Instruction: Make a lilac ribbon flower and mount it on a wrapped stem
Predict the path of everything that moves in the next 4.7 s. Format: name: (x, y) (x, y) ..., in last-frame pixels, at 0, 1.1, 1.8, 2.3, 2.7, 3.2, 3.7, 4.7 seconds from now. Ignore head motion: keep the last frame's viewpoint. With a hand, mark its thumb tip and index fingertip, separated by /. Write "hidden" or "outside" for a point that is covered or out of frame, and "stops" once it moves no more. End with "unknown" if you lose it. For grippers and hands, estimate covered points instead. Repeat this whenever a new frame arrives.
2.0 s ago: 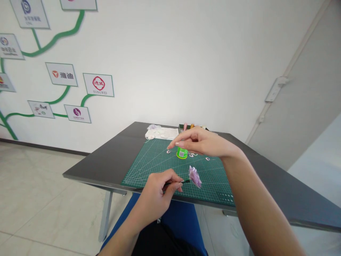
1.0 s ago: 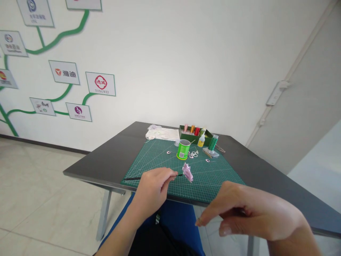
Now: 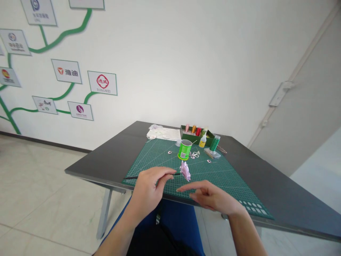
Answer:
lilac ribbon flower on a dark green wrapped stem: (184, 171) (187, 178) (188, 185) (187, 187) (192, 189) (185, 167) (182, 157) (194, 172)
left hand: (170, 172)/(177, 175) (172, 178)/(180, 182) (174, 183)/(182, 187) (171, 186)/(180, 191) (175, 184)/(186, 191) (170, 167)/(175, 171) (168, 159)/(174, 161) (178, 169)/(182, 176)
right hand: (187, 195)/(176, 194) (177, 197)/(168, 186) unknown

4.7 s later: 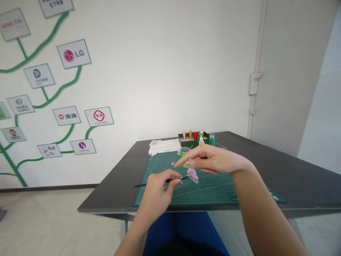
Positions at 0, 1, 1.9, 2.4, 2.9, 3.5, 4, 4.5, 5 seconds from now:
lilac ribbon flower on a dark green wrapped stem: (192, 176) (176, 166) (191, 190) (198, 197) (181, 175) (200, 209) (191, 186) (181, 173) (178, 171)
left hand: (177, 177)/(183, 182) (171, 177)/(171, 173) (177, 191)/(182, 198) (182, 197)/(184, 205) (170, 180)/(175, 183) (184, 201)/(191, 211) (176, 188)/(183, 191) (170, 180)/(175, 180) (169, 181)/(172, 178)
right hand: (184, 163)/(175, 169) (191, 169)/(193, 167) (195, 192)/(183, 191) (185, 192)/(179, 194) (190, 220)/(180, 221) (197, 186)/(183, 182) (186, 191)/(179, 194) (188, 197)/(178, 195) (203, 169)/(201, 165)

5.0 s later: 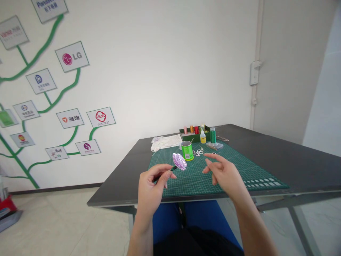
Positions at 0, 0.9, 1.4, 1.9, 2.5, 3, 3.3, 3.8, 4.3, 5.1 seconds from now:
lilac ribbon flower on a dark green wrapped stem: (179, 162) (179, 161) (187, 168) (199, 187) (191, 173) (181, 163) (182, 164) (192, 174) (196, 180) (182, 162)
left hand: (171, 171)/(174, 169) (173, 171)/(174, 170) (178, 174)/(179, 177) (186, 189)/(188, 196) (183, 179)/(180, 182) (174, 171)/(175, 171) (174, 171)/(176, 171) (180, 178)/(181, 183) (182, 181)/(186, 188) (177, 172)/(177, 171)
right hand: (204, 160)/(202, 156) (181, 183)/(174, 185) (184, 196)/(181, 206) (192, 170)/(183, 172) (184, 180)/(181, 185) (190, 201)/(186, 209) (196, 213)/(192, 219) (200, 186)/(188, 190) (183, 160)/(175, 160) (194, 170)/(187, 168)

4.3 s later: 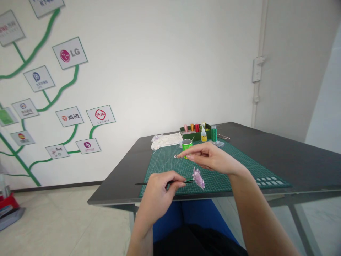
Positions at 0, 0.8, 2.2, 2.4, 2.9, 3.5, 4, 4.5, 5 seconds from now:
lilac ribbon flower on a dark green wrapped stem: (197, 179) (183, 161) (185, 162) (186, 163) (195, 174) (190, 168) (179, 160) (185, 165) (197, 174)
left hand: (183, 180)/(187, 187) (178, 171)/(178, 170) (179, 172)/(178, 173) (178, 172)/(178, 174) (182, 178)/(185, 183) (178, 175)/(179, 177) (171, 169)/(174, 170) (175, 172)/(178, 174) (183, 178)/(187, 182)
right hand: (184, 159)/(176, 159) (195, 168)/(188, 167) (186, 182)/(173, 181) (185, 186)/(173, 188) (186, 164)/(179, 169) (184, 173)/(181, 179) (192, 205)/(187, 216) (201, 211)/(191, 221) (189, 161)/(179, 164)

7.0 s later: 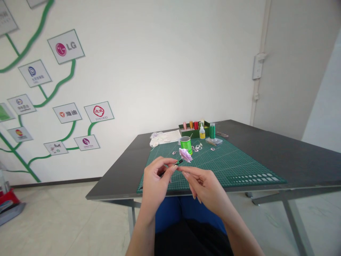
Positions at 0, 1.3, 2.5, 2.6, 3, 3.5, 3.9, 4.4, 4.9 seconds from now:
lilac ribbon flower on a dark green wrapped stem: (184, 156) (198, 168) (198, 168) (198, 168) (190, 162) (185, 158) (187, 157) (187, 157) (192, 163)
left hand: (175, 165)/(178, 164) (183, 171)/(187, 177) (184, 172)/(187, 176) (184, 172)/(188, 176) (176, 168)/(181, 171) (177, 168)/(179, 167) (178, 168)/(181, 167) (177, 168)/(180, 168) (176, 169)/(183, 172)
right hand: (181, 172)/(172, 171) (187, 158)/(182, 162) (187, 155)/(177, 158) (186, 153)/(177, 156) (187, 174)/(179, 179) (195, 162)/(192, 161) (181, 176)/(174, 166) (184, 175)/(173, 172) (191, 193)/(174, 199)

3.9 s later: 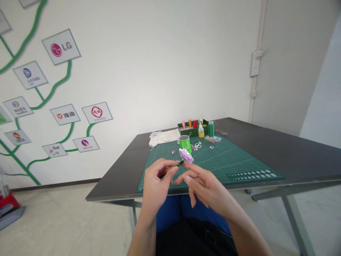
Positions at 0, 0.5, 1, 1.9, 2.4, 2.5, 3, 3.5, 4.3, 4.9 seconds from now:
lilac ribbon flower on a dark green wrapped stem: (185, 156) (186, 156) (190, 162) (201, 174) (184, 156) (181, 154) (186, 158) (196, 167) (188, 162) (186, 158)
left hand: (177, 167)/(180, 166) (176, 167)/(179, 167) (175, 169)/(182, 171) (184, 175)/(189, 180) (172, 165)/(176, 163) (170, 164)/(175, 164) (175, 167)/(178, 167) (180, 171)/(186, 176) (175, 169)/(180, 169) (176, 168)/(179, 167)
right hand: (180, 175)/(173, 165) (183, 175)/(172, 172) (190, 192)/(173, 198) (184, 140)/(178, 144) (188, 189)/(183, 197) (191, 194)/(185, 202) (208, 196)/(194, 204) (188, 160)/(177, 164) (186, 178)/(178, 185) (190, 164)/(188, 167)

